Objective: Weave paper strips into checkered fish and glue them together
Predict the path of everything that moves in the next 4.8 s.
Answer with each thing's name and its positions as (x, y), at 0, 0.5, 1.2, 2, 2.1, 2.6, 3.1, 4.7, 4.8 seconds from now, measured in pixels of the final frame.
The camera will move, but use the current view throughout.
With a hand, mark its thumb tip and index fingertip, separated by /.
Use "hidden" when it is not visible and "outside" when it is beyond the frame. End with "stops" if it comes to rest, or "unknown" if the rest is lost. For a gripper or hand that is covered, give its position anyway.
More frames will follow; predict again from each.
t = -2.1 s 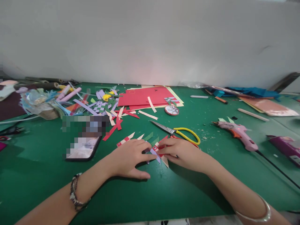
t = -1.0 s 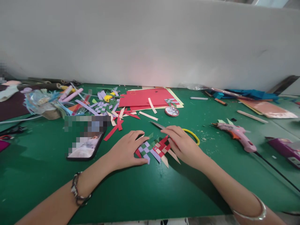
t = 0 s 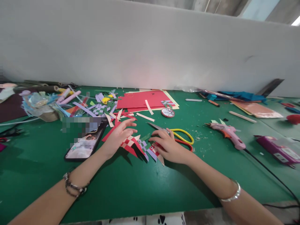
chain of woven checkered paper fish: (142, 148) (142, 148) (143, 148) (140, 130) (140, 130) (138, 131) (141, 135) (135, 132) (133, 129)
left hand: (133, 130)/(135, 122) (121, 119)/(125, 121) (120, 120)/(123, 123) (146, 141)/(146, 141) (146, 140)/(144, 142) (141, 138)/(136, 145) (137, 132)/(135, 140) (141, 137)/(140, 139) (139, 136)/(140, 135)
right hand: (157, 146)/(149, 144) (153, 148)/(149, 146) (153, 145)/(151, 147) (149, 136)/(147, 136) (148, 137)/(148, 138) (147, 139)/(147, 142) stops

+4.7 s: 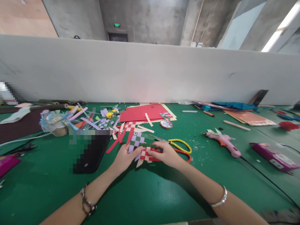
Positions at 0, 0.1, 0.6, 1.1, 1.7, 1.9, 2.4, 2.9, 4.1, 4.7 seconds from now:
chain of woven checkered paper fish: (137, 142) (135, 140) (138, 143) (133, 138) (129, 143) (128, 141) (124, 138) (126, 135) (142, 152) (142, 152)
pink hot glue gun: (224, 140) (224, 140) (224, 140) (224, 140) (224, 140) (224, 140) (222, 138) (217, 119) (174, 135) (169, 135)
light green paper scrap: (210, 131) (210, 131) (210, 131) (210, 131) (210, 131) (210, 131) (210, 131) hidden (159, 125) (149, 116)
left hand: (142, 147)/(142, 149) (141, 146)/(141, 146) (130, 139)/(133, 139) (137, 141)/(138, 138) (143, 147)/(142, 146) (140, 145)/(140, 143) (138, 140)/(135, 143) (133, 138)/(130, 143) (134, 146)/(130, 153) (147, 112)/(148, 115)
right hand: (148, 152)/(148, 154) (149, 151)/(148, 153) (154, 145)/(153, 143) (152, 143)/(152, 146) (148, 147)/(146, 147) (147, 148)/(144, 146) (216, 138)/(221, 142) (208, 128)/(217, 130) (176, 137)/(177, 134) (173, 137)/(173, 137)

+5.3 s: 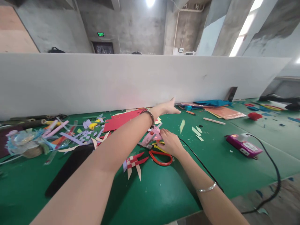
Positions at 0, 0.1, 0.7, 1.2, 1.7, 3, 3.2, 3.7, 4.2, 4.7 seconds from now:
chain of woven checkered paper fish: (128, 162) (128, 162) (128, 162) (124, 162) (124, 165) (118, 163) stops
pink hot glue gun: (152, 136) (152, 136) (161, 127) (159, 126) (159, 126) (155, 128) (155, 128) (158, 127) (137, 148) (137, 148)
light green paper scrap: (182, 126) (176, 135) stops
left hand: (179, 114)/(180, 102) (183, 112)/(180, 94) (114, 148)/(116, 140) (132, 171)/(134, 153) (131, 177)/(136, 156) (128, 170)/(125, 168) (127, 166)/(125, 167) (125, 162)/(123, 167) stops
right hand: (158, 141)/(157, 137) (158, 141)/(157, 137) (163, 133)/(167, 131) (161, 134)/(168, 132) (160, 134)/(168, 132) (157, 136)/(167, 134) (158, 136)/(166, 133) (160, 135)/(169, 133) (148, 153)/(149, 150) (149, 153)/(149, 151)

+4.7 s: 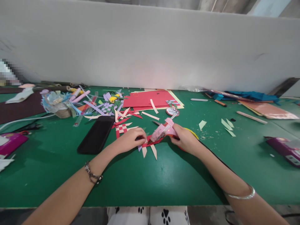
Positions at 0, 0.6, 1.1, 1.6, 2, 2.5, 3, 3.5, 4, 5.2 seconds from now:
chain of woven checkered paper fish: (139, 139) (139, 140) (140, 140) (140, 140) (139, 140) (139, 140) (139, 140) (140, 140) (140, 140) (137, 132)
pink hot glue gun: (165, 129) (165, 129) (165, 129) (168, 127) (174, 121) (181, 118) (182, 118) (183, 117) (187, 115) (183, 117)
left hand: (146, 140)/(146, 144) (146, 140)/(146, 144) (146, 140)/(146, 144) (147, 140)/(145, 144) (147, 137)/(148, 146) (148, 146)/(146, 151) (146, 147)/(148, 148) (149, 147)/(148, 150) (143, 140)/(141, 130) (139, 136)/(134, 133)
right hand: (171, 137)/(172, 135) (172, 137)/(172, 135) (173, 136)/(172, 135) (173, 134)/(176, 133) (176, 130)/(184, 130) (182, 128)/(191, 128) (184, 128)/(193, 127) (184, 127)/(193, 126) (187, 124)/(197, 124) (179, 129)/(185, 125)

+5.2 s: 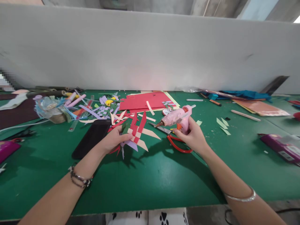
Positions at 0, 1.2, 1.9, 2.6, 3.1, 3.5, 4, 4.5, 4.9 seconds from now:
pink hot glue gun: (177, 117) (170, 121) (170, 121) (170, 121) (171, 120) (172, 119) (173, 119) stops
left hand: (134, 138)/(130, 135) (138, 141)/(132, 141) (138, 141)/(134, 140) (138, 141)/(135, 141) (137, 141)/(133, 141) stops
right hand: (174, 130)/(180, 125) (168, 134)/(173, 132) (169, 133)/(175, 133) (169, 132)/(174, 133) (170, 132)/(175, 132) (171, 131)/(175, 130) (172, 131)/(175, 128) stops

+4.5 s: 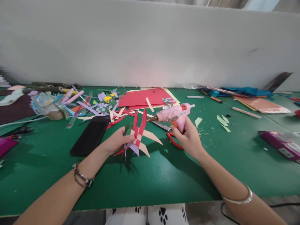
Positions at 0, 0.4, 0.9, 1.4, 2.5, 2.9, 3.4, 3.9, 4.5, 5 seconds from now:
right hand: (173, 127)/(174, 124) (173, 126)/(176, 124) (172, 128)/(175, 125) (171, 129)/(176, 129) (171, 130)/(177, 130) (171, 130)/(176, 130) (172, 129)/(178, 130) (171, 130)/(178, 131) (172, 129)/(180, 131) (173, 128)/(178, 129)

